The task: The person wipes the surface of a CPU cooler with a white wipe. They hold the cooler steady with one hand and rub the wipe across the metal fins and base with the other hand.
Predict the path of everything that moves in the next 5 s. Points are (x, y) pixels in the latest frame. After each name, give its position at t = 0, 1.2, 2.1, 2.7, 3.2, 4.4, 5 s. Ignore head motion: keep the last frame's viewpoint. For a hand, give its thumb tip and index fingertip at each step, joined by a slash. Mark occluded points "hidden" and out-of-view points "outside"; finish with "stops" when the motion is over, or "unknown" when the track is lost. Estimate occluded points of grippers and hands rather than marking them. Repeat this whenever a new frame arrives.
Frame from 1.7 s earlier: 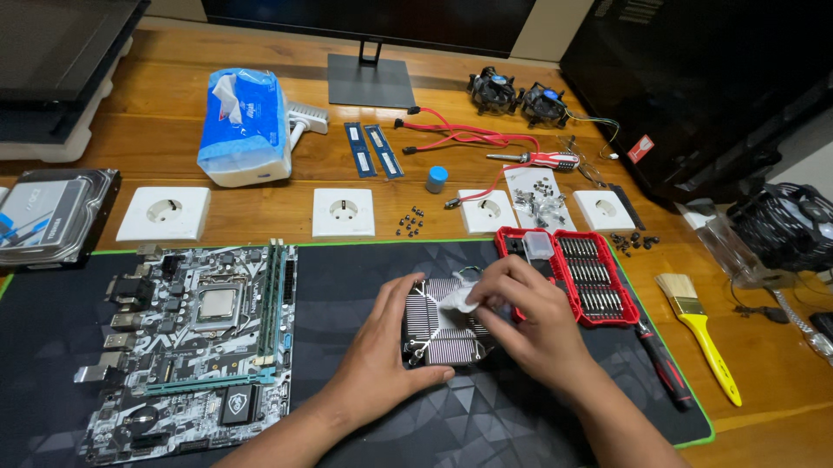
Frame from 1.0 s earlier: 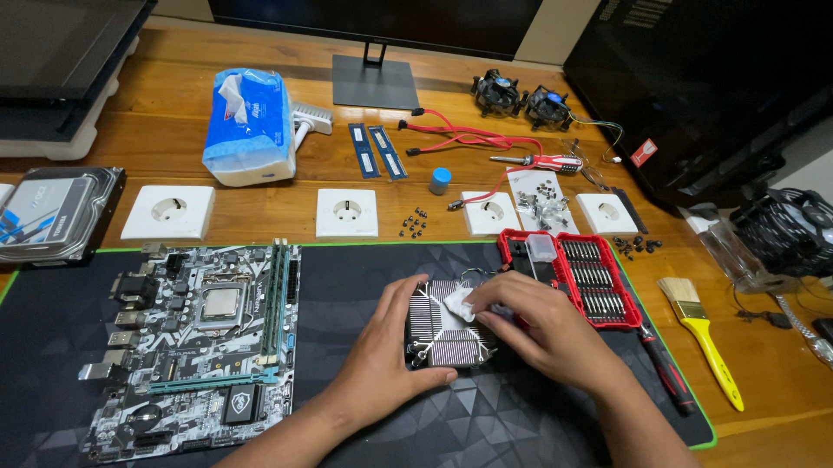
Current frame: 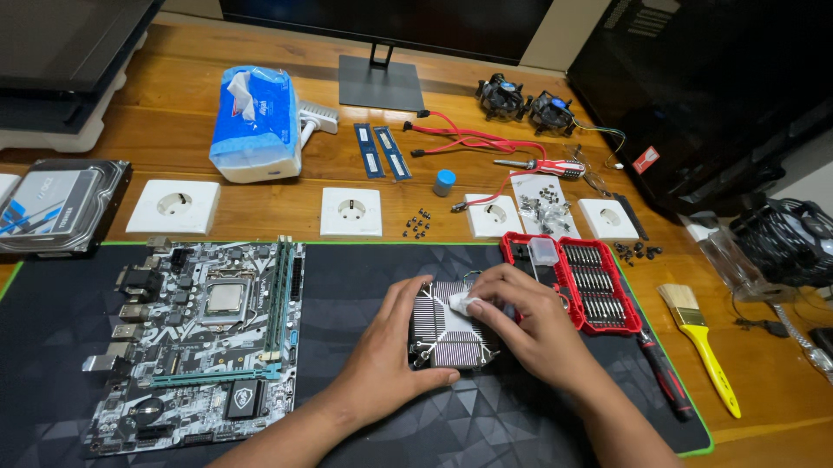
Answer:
crumpled white wipe: (463, 303) (485, 305) (473, 313) (457, 308) (449, 319) (457, 323) (455, 323)
right hand: (473, 306)/(468, 306) (485, 302)/(473, 300) (471, 321)/(471, 310) (460, 314)/(471, 318) (450, 320)/(466, 331) (465, 322)/(464, 333) (465, 323)/(463, 332)

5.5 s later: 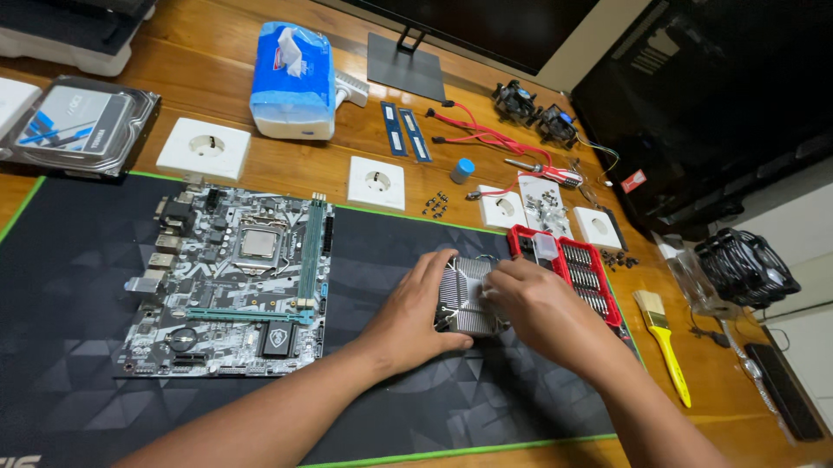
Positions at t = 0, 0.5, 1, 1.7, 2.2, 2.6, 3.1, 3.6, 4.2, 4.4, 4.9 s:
crumpled white wipe: (488, 291) (486, 288) (471, 285) (472, 279) (485, 284) (488, 292) (482, 295) (484, 292) stops
right hand: (495, 295)/(492, 303) (495, 292)/(496, 301) (480, 283)/(474, 291) (485, 284)/(481, 288) (498, 287)/(492, 293) (503, 294)/(491, 302) (494, 297)/(490, 309) (497, 299)/(497, 308) (501, 305)/(504, 316) (493, 306)/(501, 314) (496, 295)/(503, 307)

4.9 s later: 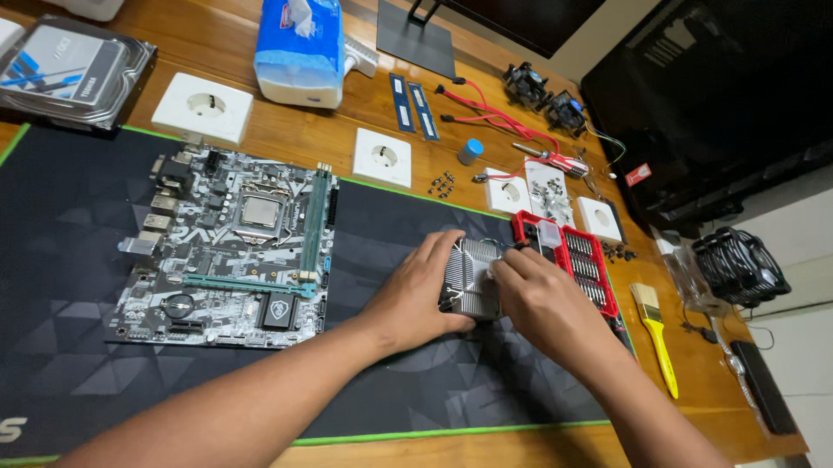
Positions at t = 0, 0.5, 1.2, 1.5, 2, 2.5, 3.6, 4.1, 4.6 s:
crumpled white wipe: (492, 273) (488, 279) (490, 280) (492, 278) (492, 277) (492, 270) (476, 259) (477, 260) (486, 261)
right hand: (502, 281)/(508, 293) (499, 283)/(501, 293) (500, 290)/(507, 300) (499, 289)/(508, 300) (502, 288)/(506, 298) (500, 275)/(505, 287) (487, 266)/(490, 277) (487, 265)/(491, 278) (499, 269)/(499, 280)

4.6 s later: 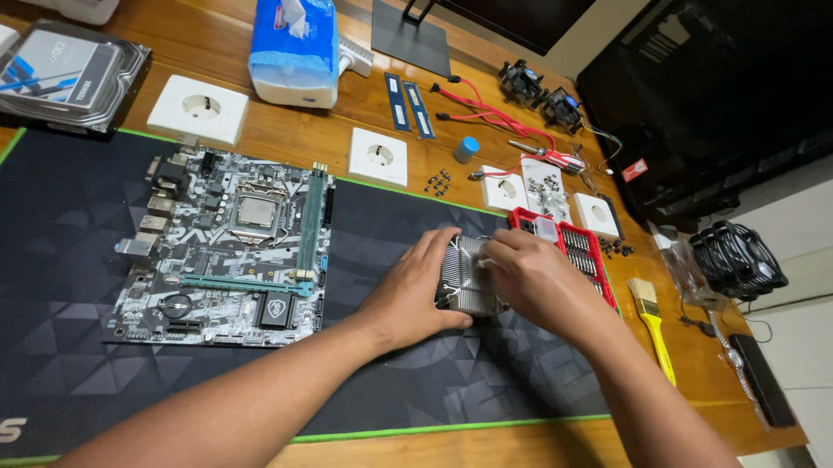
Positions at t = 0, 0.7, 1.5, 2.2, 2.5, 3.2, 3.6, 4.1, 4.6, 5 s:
crumpled white wipe: (483, 259) (471, 254) (470, 273) (473, 276) (472, 265) (476, 261) (470, 262) (484, 263) (507, 280) (570, 228)
left hand: (465, 323)/(459, 226) (464, 323)/(459, 227) (468, 322)/(458, 228) (470, 323)/(458, 228) (470, 322)/(457, 228) (465, 323)/(458, 228) (470, 321)/(459, 228) (464, 325)/(459, 226) (462, 328)/(460, 227) (475, 321)/(481, 234)
right hand: (496, 266)/(496, 277) (482, 263)/(484, 272) (483, 276)/(482, 290) (481, 279)/(480, 289) (481, 271)/(483, 282) (486, 266)/(490, 277) (482, 269)/(482, 277) (494, 271)/(497, 278) (504, 287)/(497, 286) (552, 225)/(551, 223)

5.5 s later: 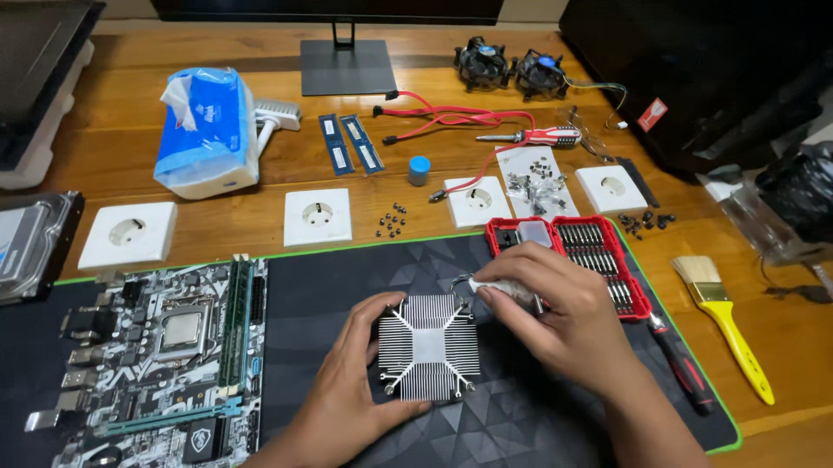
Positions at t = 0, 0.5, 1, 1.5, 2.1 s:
crumpled white wipe: (508, 291) (497, 272) (459, 277) (416, 333) (412, 335)
left hand: (431, 403)/(405, 301) (423, 407)/(392, 304) (426, 403)/(380, 294) (415, 351)/(410, 334) (408, 351)/(405, 338)
right hand: (486, 291)/(480, 285) (485, 273)/(496, 265) (472, 274)/(472, 252) (431, 335)/(432, 324) (424, 348)/(422, 341)

